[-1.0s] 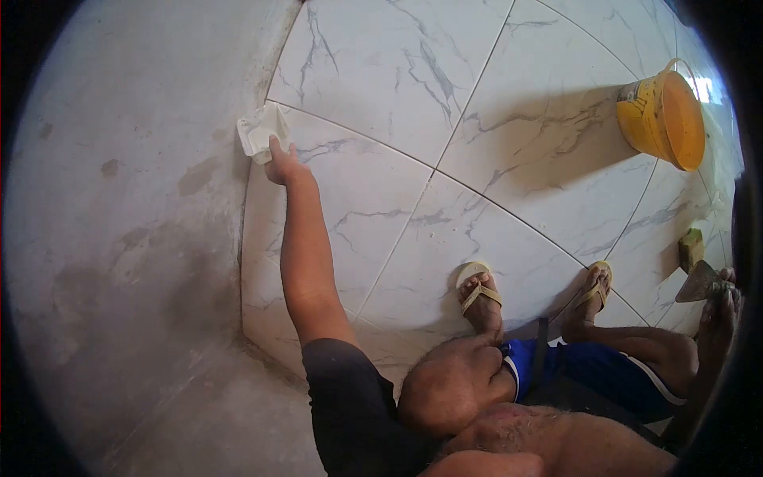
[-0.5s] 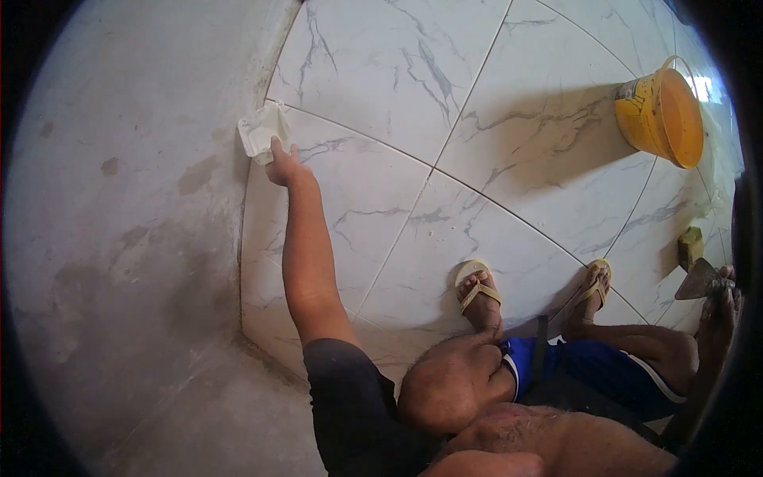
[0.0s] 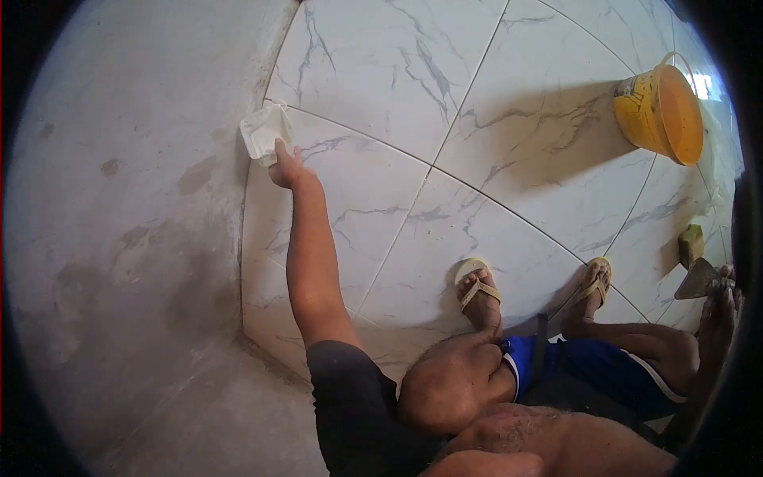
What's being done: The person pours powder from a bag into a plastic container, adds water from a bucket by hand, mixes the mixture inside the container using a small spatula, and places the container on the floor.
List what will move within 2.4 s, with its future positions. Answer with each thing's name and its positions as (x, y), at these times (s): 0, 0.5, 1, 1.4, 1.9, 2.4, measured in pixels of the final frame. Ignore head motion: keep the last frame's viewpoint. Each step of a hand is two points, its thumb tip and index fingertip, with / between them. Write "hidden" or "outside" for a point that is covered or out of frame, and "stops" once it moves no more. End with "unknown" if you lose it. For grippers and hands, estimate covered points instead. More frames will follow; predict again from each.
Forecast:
white plastic container: (267, 134) (275, 137) (283, 141) (289, 144) (298, 147) (308, 151)
small metal spatula: (702, 281) (702, 283) (703, 287) (705, 293) (706, 296) (707, 299)
left hand: (278, 141)/(277, 148) (287, 145)/(283, 150) (294, 150)/(291, 155) (301, 154)/(298, 160) (311, 159)/(307, 164) (322, 164)/(316, 169)
right hand: (726, 288)/(720, 273) (725, 290)/(720, 278) (726, 294)/(723, 276) (729, 304)/(727, 279) unknown

